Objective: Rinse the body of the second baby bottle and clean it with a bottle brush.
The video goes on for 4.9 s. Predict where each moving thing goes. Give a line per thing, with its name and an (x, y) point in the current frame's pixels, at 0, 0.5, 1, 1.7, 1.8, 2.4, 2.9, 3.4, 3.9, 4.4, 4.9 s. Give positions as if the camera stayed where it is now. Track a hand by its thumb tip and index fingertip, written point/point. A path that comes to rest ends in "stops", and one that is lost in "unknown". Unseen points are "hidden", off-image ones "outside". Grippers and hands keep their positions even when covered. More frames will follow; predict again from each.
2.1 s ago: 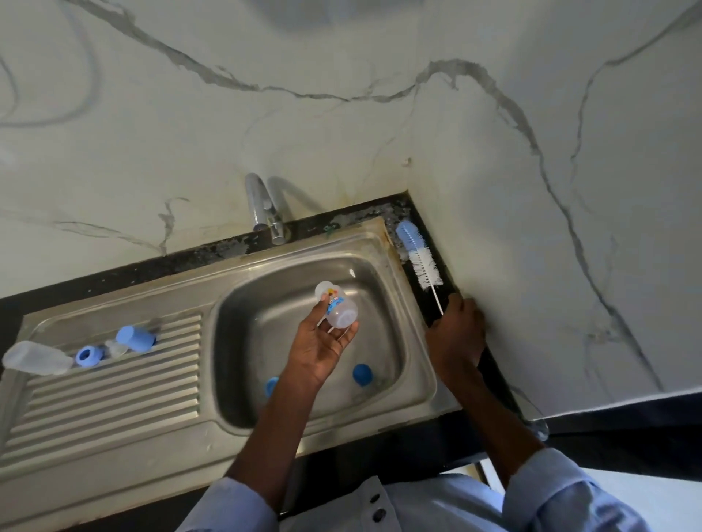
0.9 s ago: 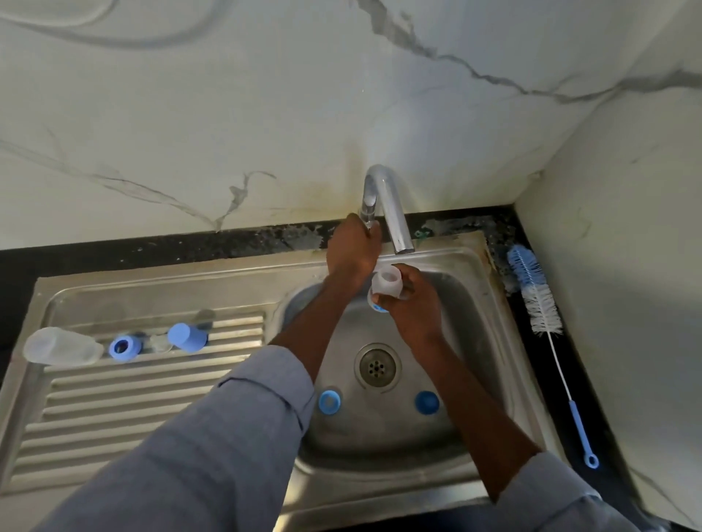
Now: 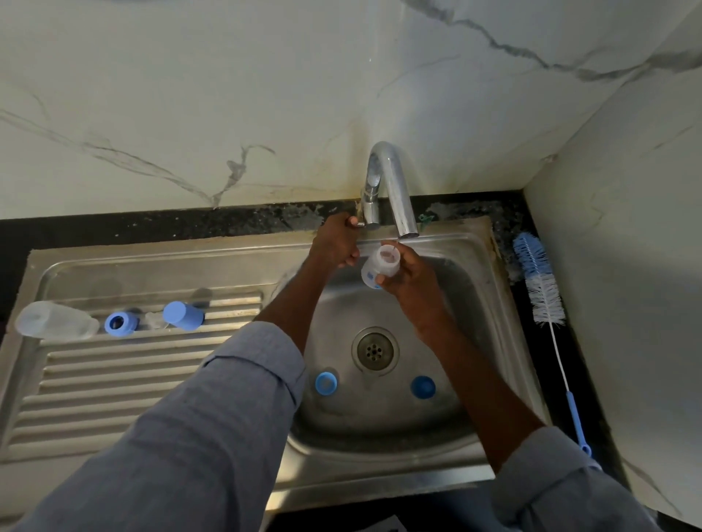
clear baby bottle with cartoon print: (381, 265) (387, 250) (380, 252) (366, 248) (372, 247) (384, 263) (405, 256) (385, 247) (409, 268) (385, 260) (425, 291)
chrome faucet lever: (358, 225) (359, 224) (360, 225) (360, 225) (361, 225) (359, 224) (360, 224) (359, 224) (359, 225) (360, 224) (373, 206)
left hand: (345, 230)/(358, 232) (350, 229)/(358, 234) (353, 230)/(361, 234) (353, 233)/(361, 235) (351, 232)/(360, 234) (351, 229)/(359, 234) (345, 231)/(358, 234) (344, 232)/(357, 236) (346, 230)/(357, 235) (345, 232)/(356, 235) (365, 222)/(370, 228)
right hand: (378, 277)/(390, 250) (388, 239)/(362, 252) (392, 251)/(378, 249) (348, 260)/(366, 222) (358, 251)/(382, 227) (405, 252)/(397, 258) (420, 260)/(420, 249) (374, 261)/(387, 230) (424, 263)/(411, 260) (404, 253)/(381, 255) (411, 298)/(441, 258)

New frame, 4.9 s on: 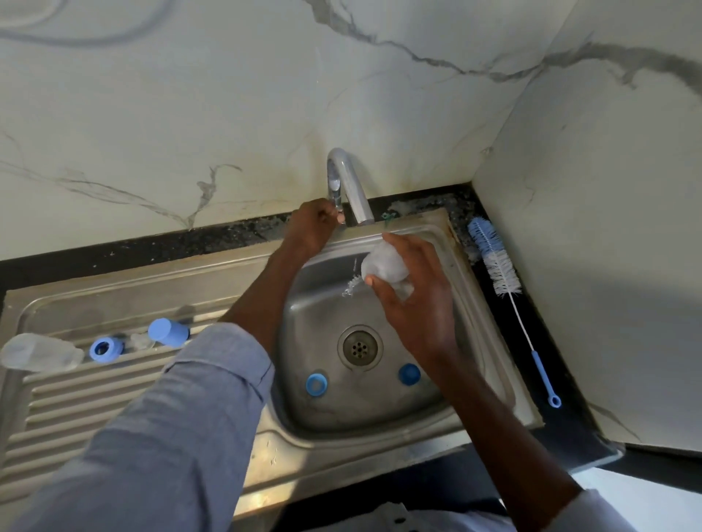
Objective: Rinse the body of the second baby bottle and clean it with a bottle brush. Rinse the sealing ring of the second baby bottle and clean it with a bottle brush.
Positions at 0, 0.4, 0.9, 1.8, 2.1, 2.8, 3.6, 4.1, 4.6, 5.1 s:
clear baby bottle with cartoon print: (385, 267) (385, 285) (358, 324) (40, 401) (30, 402) stops
blue bottle sealing ring: (316, 384) (316, 384) (316, 384) (316, 384) (316, 384) (316, 384) (316, 384) (330, 354) (345, 322) (364, 281)
left hand: (330, 221)/(335, 226) (298, 300)/(306, 300) (230, 394)/(238, 384) (32, 458)/(19, 425) (32, 456)/(18, 425) outside (280, 377)/(291, 352) (287, 380)/(292, 359) (292, 379)/(294, 363) (314, 306)/(319, 296)
right hand: (373, 275)/(394, 236) (370, 307)/(393, 267) (345, 345)/(355, 304) (18, 431)/(38, 386) (11, 428)/(29, 387) (58, 425)/(63, 388) (311, 379)/(314, 367) (306, 401)/(304, 387) (342, 386)/(335, 372) (357, 292)/(364, 273)

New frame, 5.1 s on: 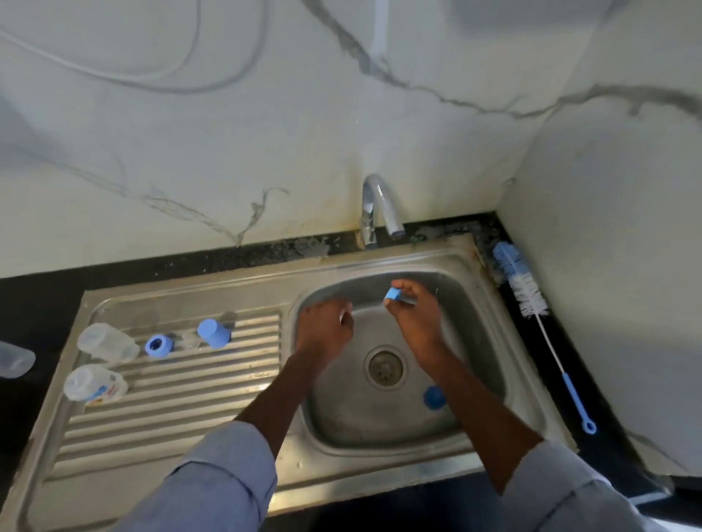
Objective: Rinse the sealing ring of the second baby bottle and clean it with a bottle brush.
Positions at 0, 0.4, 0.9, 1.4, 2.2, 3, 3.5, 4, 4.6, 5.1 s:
blue bottle sealing ring: (393, 294) (403, 255) (385, 257) (393, 255) (405, 265) (418, 282) (434, 287) (441, 308) (448, 315) (353, 297)
blue and white bottle brush: (533, 306) (533, 306) (533, 306) (533, 306) (533, 306) (533, 306) (533, 306) (533, 306) (533, 307) (430, 330)
chrome faucet lever: (367, 223) (366, 233) (356, 251) (357, 250) (355, 249) (364, 233) (369, 225) stops
left hand: (345, 316)/(350, 308) (378, 235)/(365, 236) (348, 251)/(355, 256) (348, 255)/(354, 251) (344, 249)/(344, 258) (339, 232)/(361, 236) (382, 281)/(387, 283) (441, 305)/(440, 301) (463, 321)/(452, 313) (351, 287)/(362, 299)
right hand: (386, 304)/(393, 287) (396, 262)/(404, 242) (390, 259)/(386, 252) (381, 259)/(390, 249) (400, 276)/(407, 252) (407, 295)/(427, 266) (426, 305)/(439, 273) (497, 330)/(496, 303) (566, 359)/(561, 353) (492, 371)/(485, 358)

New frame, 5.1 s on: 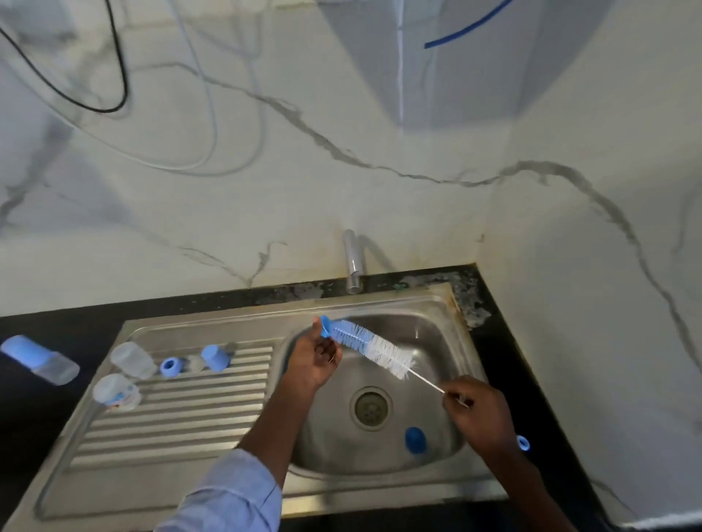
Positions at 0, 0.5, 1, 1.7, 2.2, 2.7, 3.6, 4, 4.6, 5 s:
blue bottle sealing ring: (326, 327) (302, 319) (295, 319) (304, 322) (302, 319) (300, 316) (298, 331) (308, 333) (309, 327) (306, 320)
blue and white bottle brush: (397, 363) (367, 347) (362, 350) (363, 348) (365, 346) (360, 349) (338, 345) (334, 341) (337, 333) (336, 336)
left hand: (323, 318)/(332, 329) (295, 318)/(302, 312) (292, 316)/(300, 312) (303, 319)/(309, 319) (300, 319)/(310, 323) (297, 317)/(304, 319) (291, 332)/(300, 324) (302, 331)/(306, 323) (299, 328)/(307, 324) (305, 326)/(309, 320)
right hand: (446, 401)/(435, 386) (407, 380)/(396, 370) (398, 380)/(389, 370) (398, 376)/(391, 367) (400, 375)/(393, 365) (394, 378)/(388, 370) (381, 374)/(368, 361) (373, 370)/(360, 356) (372, 370)/(360, 357) (364, 376)/(356, 367)

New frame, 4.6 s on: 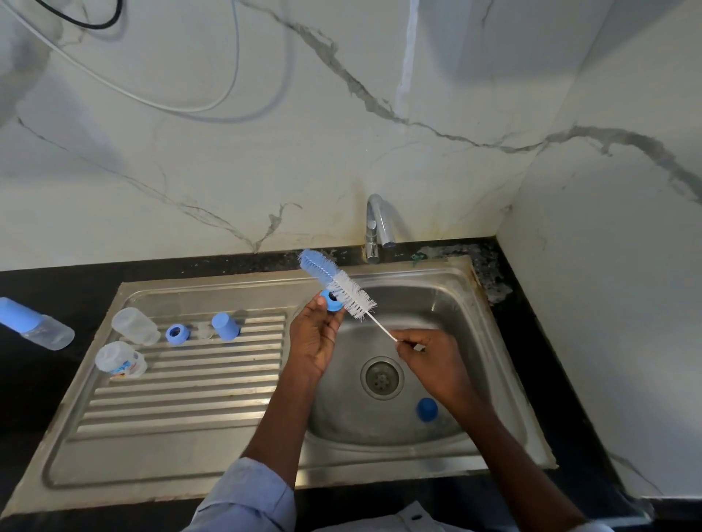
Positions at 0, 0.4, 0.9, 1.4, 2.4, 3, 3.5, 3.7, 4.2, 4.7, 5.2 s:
blue bottle sealing ring: (331, 299) (328, 292) (338, 296) (336, 296) (329, 289) (332, 290) (335, 292) (336, 292) (342, 287) (327, 304) (331, 305)
blue and white bottle brush: (361, 306) (360, 309) (363, 298) (363, 303) (358, 324) (355, 308) (360, 308) (362, 295) (366, 306) (377, 309) (357, 312)
left hand: (321, 300)/(327, 295) (328, 298)/(332, 292) (340, 302)/(342, 297) (342, 301)/(343, 297) (327, 300)/(323, 299) (321, 295)/(319, 286) (332, 298)/(326, 290) (342, 303)/(342, 299) (341, 301)/(339, 299) (341, 307)/(323, 292) (330, 304)/(339, 294)
right hand: (403, 347)/(390, 334) (394, 353)/(386, 344) (400, 340)/(388, 328) (402, 350)/(390, 332) (401, 363)/(388, 355) (402, 348)/(390, 334) (405, 357)/(391, 335) (403, 338)/(392, 323) (395, 353)/(389, 345) (410, 356)/(401, 346) (403, 351)/(391, 336)

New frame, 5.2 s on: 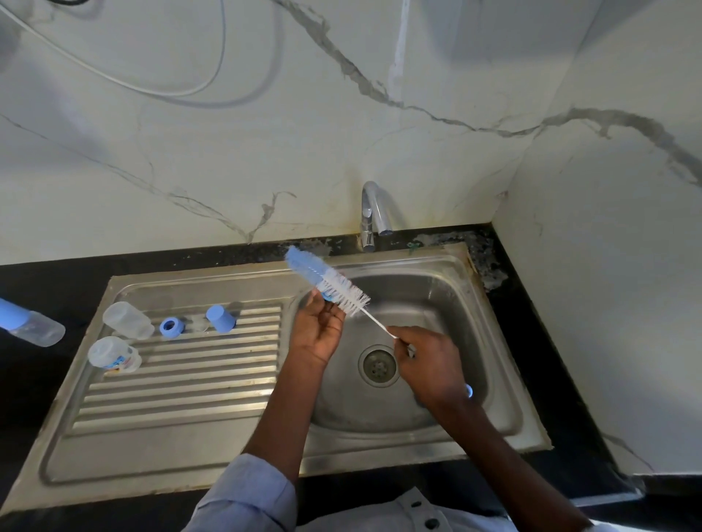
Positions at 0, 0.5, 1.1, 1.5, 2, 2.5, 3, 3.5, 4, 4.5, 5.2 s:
blue bottle sealing ring: (328, 295) (360, 304) (396, 314) (425, 305) (414, 308) (387, 266) (380, 255) (387, 257) (380, 256) (373, 262) (384, 262)
blue and white bottle brush: (354, 302) (357, 312) (478, 327) (505, 297) (503, 290) stops
chrome faucet lever: (366, 225) (366, 225) (366, 225) (366, 225) (366, 225) (366, 225) (358, 239) stops
left hand: (327, 294)/(336, 284) (335, 299)/(342, 294) (388, 309)/(396, 312) (417, 298)/(427, 305) (406, 304)/(412, 307) (372, 264)/(379, 269) (355, 241)/(359, 256) stops
right hand: (402, 339)/(389, 325) (401, 354)/(390, 337) (500, 381)/(491, 365) (526, 345)/(521, 338) (475, 311)/(483, 293) (386, 274)/(393, 261) (384, 253)/(380, 252) (383, 263)/(387, 253) (387, 252)/(368, 258) (377, 252)/(368, 259) (375, 265)/(380, 253)

